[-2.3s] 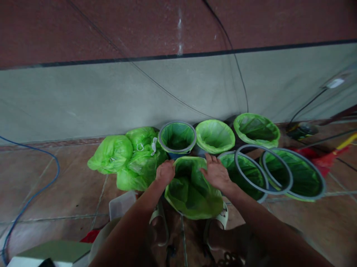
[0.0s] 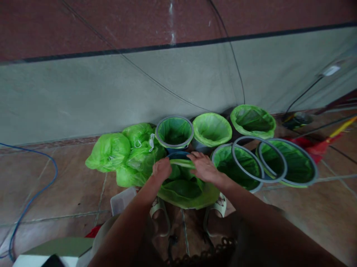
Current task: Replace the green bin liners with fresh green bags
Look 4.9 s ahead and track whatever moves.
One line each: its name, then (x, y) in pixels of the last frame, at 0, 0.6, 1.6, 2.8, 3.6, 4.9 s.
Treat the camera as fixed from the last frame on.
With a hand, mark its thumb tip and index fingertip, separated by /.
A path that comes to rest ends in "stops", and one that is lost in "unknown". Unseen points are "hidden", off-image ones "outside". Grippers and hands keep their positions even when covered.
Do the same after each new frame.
green plastic bin liner: (187, 185) (192, 181) (194, 182) (192, 173) (187, 174) (191, 169)
left hand: (168, 164)/(168, 163) (159, 162)/(161, 162) (172, 159)/(174, 159) (167, 160)/(170, 159) (162, 164)/(165, 162) (161, 162)/(163, 159)
right hand: (192, 171)/(188, 157) (207, 158)/(205, 159) (197, 153)/(195, 151) (196, 166)/(195, 157) (202, 155)/(202, 158) unknown

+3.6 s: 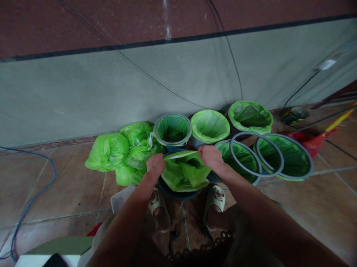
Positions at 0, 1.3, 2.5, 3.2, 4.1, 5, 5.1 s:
green plastic bin liner: (186, 171) (190, 166) (193, 173) (187, 186) stops
left hand: (161, 162)/(163, 160) (159, 160)/(161, 157) (159, 159)/(162, 156) (174, 161)/(175, 162) (180, 158)/(181, 162) (177, 161)/(181, 162) (179, 162)/(183, 161)

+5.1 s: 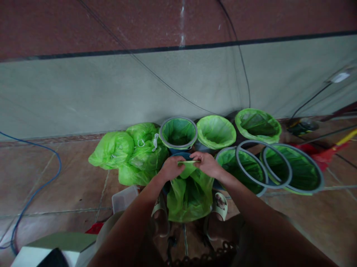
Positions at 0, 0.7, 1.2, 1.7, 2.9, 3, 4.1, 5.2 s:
green plastic bin liner: (190, 191) (189, 188) (188, 190) (190, 189) (192, 192) (192, 192) (187, 179) (195, 178)
left hand: (184, 165)/(188, 164) (176, 157)/(178, 157) (182, 159)/(183, 161) (179, 158)/(180, 161) (186, 160)/(188, 159) (184, 161)/(187, 157) (171, 156)/(174, 156) (174, 157)/(177, 155)
right hand: (194, 164)/(189, 159) (197, 162)/(192, 159) (194, 161)/(193, 164) (198, 165)/(196, 163) (192, 160)/(189, 160) (193, 157)/(191, 159) (205, 153)/(203, 157) (205, 152)/(204, 155)

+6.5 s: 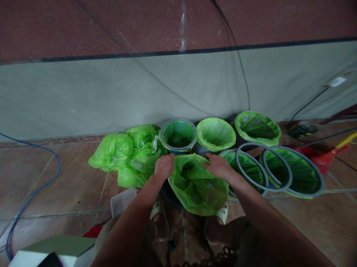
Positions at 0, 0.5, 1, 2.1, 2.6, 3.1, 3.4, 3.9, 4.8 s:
left hand: (174, 158)/(175, 161) (175, 164)/(175, 166) (168, 160)/(170, 161) (172, 161)/(177, 156) (175, 161)/(179, 157) (167, 162)/(171, 158) (174, 160)/(175, 158) (176, 160)/(176, 161) (175, 170)/(170, 165)
right hand: (203, 164)/(203, 157) (203, 153)/(201, 157) (224, 155)/(222, 157) (210, 154)/(209, 149) (200, 156)/(196, 156) (216, 155)/(215, 158) (204, 165)/(203, 151) (201, 156)/(199, 159) (203, 159)/(201, 161)

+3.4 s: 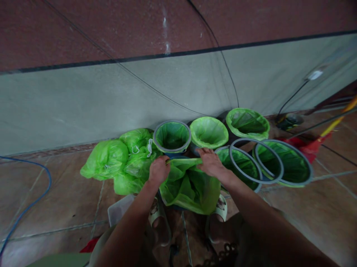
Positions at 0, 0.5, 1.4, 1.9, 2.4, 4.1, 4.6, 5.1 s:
left hand: (168, 163)/(169, 161) (171, 162)/(171, 163) (170, 172)/(166, 168) (153, 173)/(157, 173) (165, 170)/(165, 169) unknown
right hand: (199, 165)/(197, 151) (194, 156)/(193, 160) (197, 159)/(195, 162) (203, 161)/(201, 164) (199, 164)/(198, 166) unknown

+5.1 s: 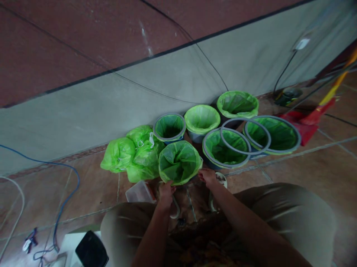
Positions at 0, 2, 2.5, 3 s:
left hand: (172, 181)/(170, 181) (186, 185)/(186, 182) (192, 171)/(197, 164) (196, 175)/(197, 177)

